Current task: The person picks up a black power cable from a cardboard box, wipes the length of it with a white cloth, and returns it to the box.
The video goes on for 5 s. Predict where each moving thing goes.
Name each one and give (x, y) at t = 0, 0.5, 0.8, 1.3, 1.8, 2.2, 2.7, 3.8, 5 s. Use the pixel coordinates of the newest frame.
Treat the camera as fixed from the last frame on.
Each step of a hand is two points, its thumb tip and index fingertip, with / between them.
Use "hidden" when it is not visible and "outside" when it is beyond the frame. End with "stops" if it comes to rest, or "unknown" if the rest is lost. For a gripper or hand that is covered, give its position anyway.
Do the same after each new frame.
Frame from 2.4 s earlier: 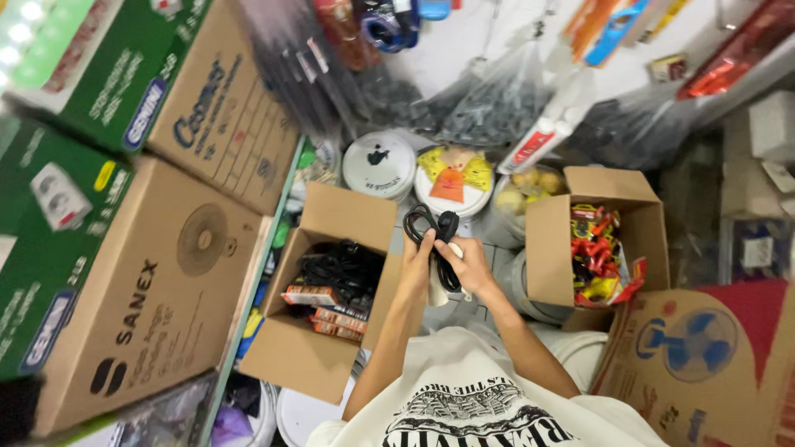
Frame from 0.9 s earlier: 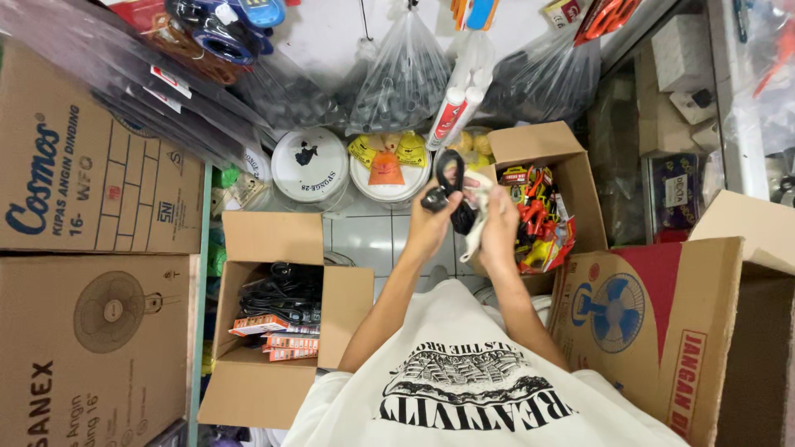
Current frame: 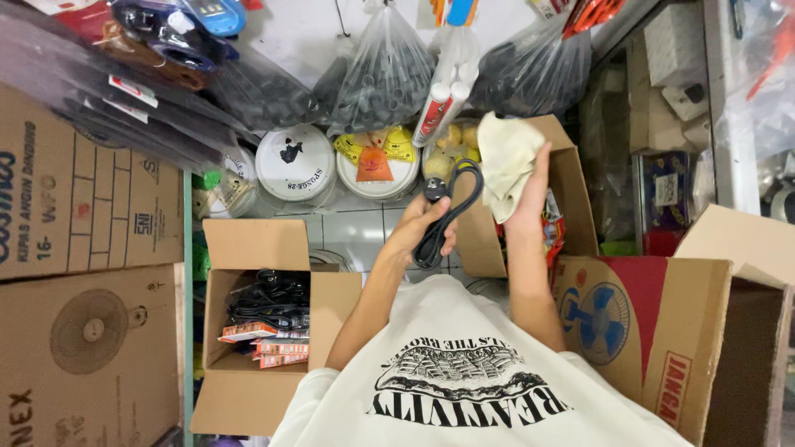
black power cable: (445, 214) (463, 239) (477, 210) (510, 213) (553, 177) (613, 114) (637, 37) (634, 33) (656, 8)
white cloth: (507, 161) (493, 210) (556, 159) (550, 225) (589, 198) (643, 129) (670, 69) (672, 42) (652, 87)
left hand: (446, 200)/(446, 202) (471, 232)/(480, 236) (487, 199)/(482, 193) (520, 190)/(523, 185) (566, 172)/(568, 154) (621, 76)/(623, 66) (625, 20)/outside (643, 29)/outside (679, 2)/outside
right hand: (543, 147)/(508, 134) (536, 167)/(510, 191) (606, 160)/(581, 148) (552, 197)/(546, 193) (583, 173)/(583, 168) (654, 96)/(652, 92) (666, 38)/(665, 35) (662, 9)/(666, 9) (644, 51)/(654, 23)

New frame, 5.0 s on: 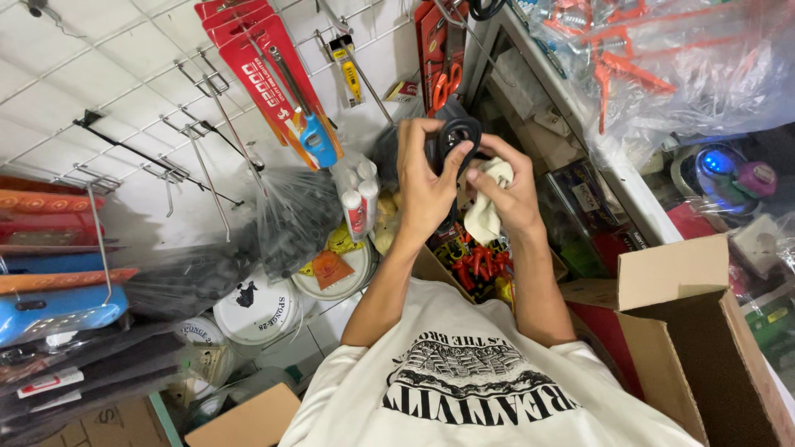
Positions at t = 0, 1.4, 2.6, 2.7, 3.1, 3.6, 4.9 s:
black power cable: (455, 143) (483, 157) outside outside outside outside outside
white cloth: (486, 201) (504, 193) (619, 36) (626, 30) (621, 7) outside (533, 12)
left hand: (465, 142)/(442, 133) (473, 161)/(470, 133) outside outside outside outside outside
right hand: (466, 174)/(467, 144) (497, 158)/(493, 134) outside outside outside outside outside

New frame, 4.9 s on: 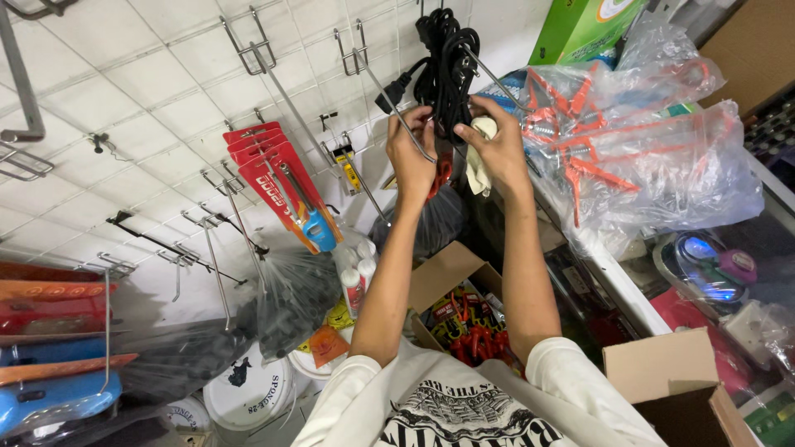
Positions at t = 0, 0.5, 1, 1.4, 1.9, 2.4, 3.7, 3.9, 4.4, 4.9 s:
white cloth: (479, 155) (486, 167) (415, 309) (370, 390) outside outside outside outside outside outside
left hand: (427, 123)/(427, 110) (428, 166)/(426, 148) (382, 311)/(384, 301) (332, 408)/(333, 397) outside outside outside outside outside outside
right hand: (455, 130)/(467, 101) (470, 139)/(495, 112) (396, 297)/(403, 289) (370, 389)/(363, 367) outside outside outside outside outside outside

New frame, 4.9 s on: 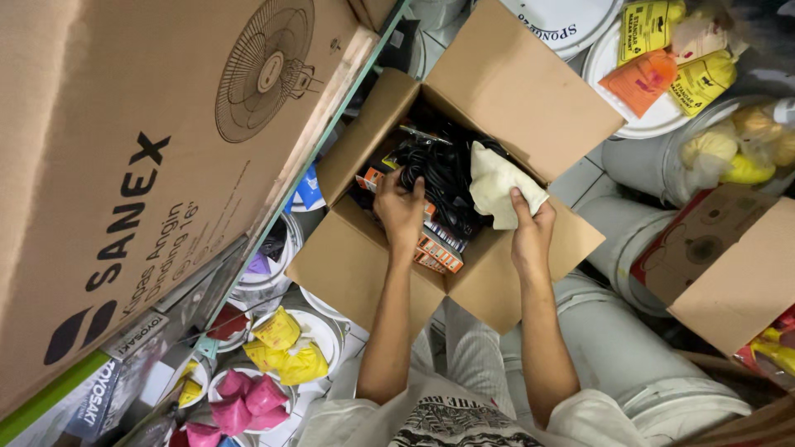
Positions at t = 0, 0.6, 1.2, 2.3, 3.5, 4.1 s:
black power cable: (420, 168) (478, 239) (765, 314) outside (667, 378) outside
white cloth: (502, 185) (532, 223) (705, 409) outside outside outside
left hand: (420, 182)/(407, 171) (453, 214)/(441, 183) outside (794, 329)/outside (700, 308)/(739, 310) outside
right hand: (515, 193)/(514, 181) (556, 234)/(549, 215) (758, 368)/(724, 357) outside outside outside

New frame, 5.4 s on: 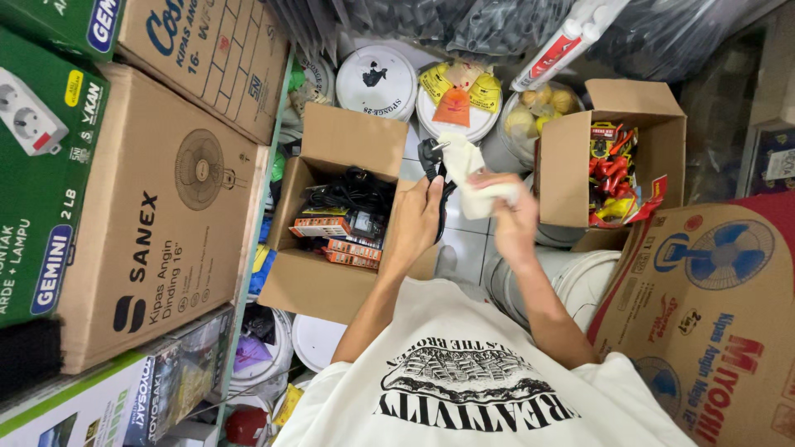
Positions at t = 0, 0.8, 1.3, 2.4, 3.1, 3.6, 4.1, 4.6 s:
black power cable: (435, 180) (462, 221) (471, 230) (591, 197) (612, 133) (605, 91) (672, 51) (786, 3)
white cloth: (472, 174) (475, 184) (503, 190) (662, 183) (628, 162) (614, 128) (673, 87) (763, 60)
left hand: (439, 178)/(439, 190) (454, 208)/(458, 238) (463, 225)/(468, 246) (591, 202)/(585, 218) (575, 162)/(580, 126) (585, 112)/(589, 68) (658, 56)/(665, 24) (723, 7)/outside
right hand: (495, 190)/(489, 177) (519, 172)/(496, 183) (557, 189)/(536, 175) (682, 139)/(669, 146) (654, 116)/(649, 119) (636, 89)/(633, 91) (691, 48)/(692, 47) outside

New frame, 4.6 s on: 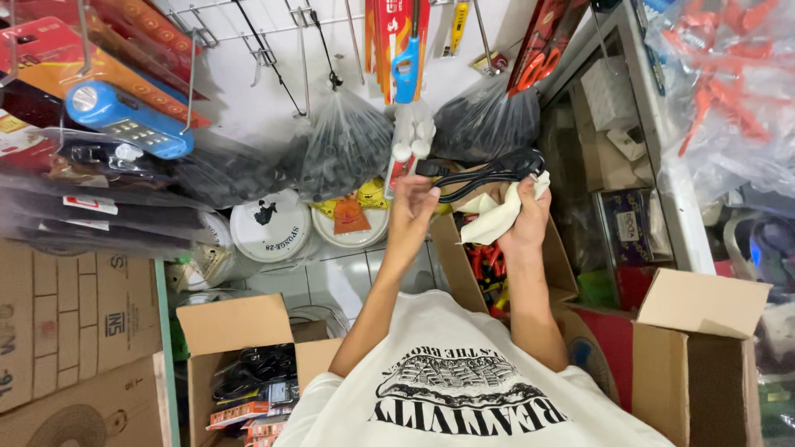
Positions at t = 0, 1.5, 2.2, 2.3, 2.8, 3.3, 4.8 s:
black power cable: (487, 174) outside outside outside outside outside hidden
white cloth: (497, 215) (701, 22) outside outside outside outside (306, 281)
left hand: (436, 191)/(428, 181) outside outside outside outside outside (304, 292)/(285, 282)
right hand: (526, 176)/(520, 175) outside outside outside outside outside (310, 279)/(293, 267)

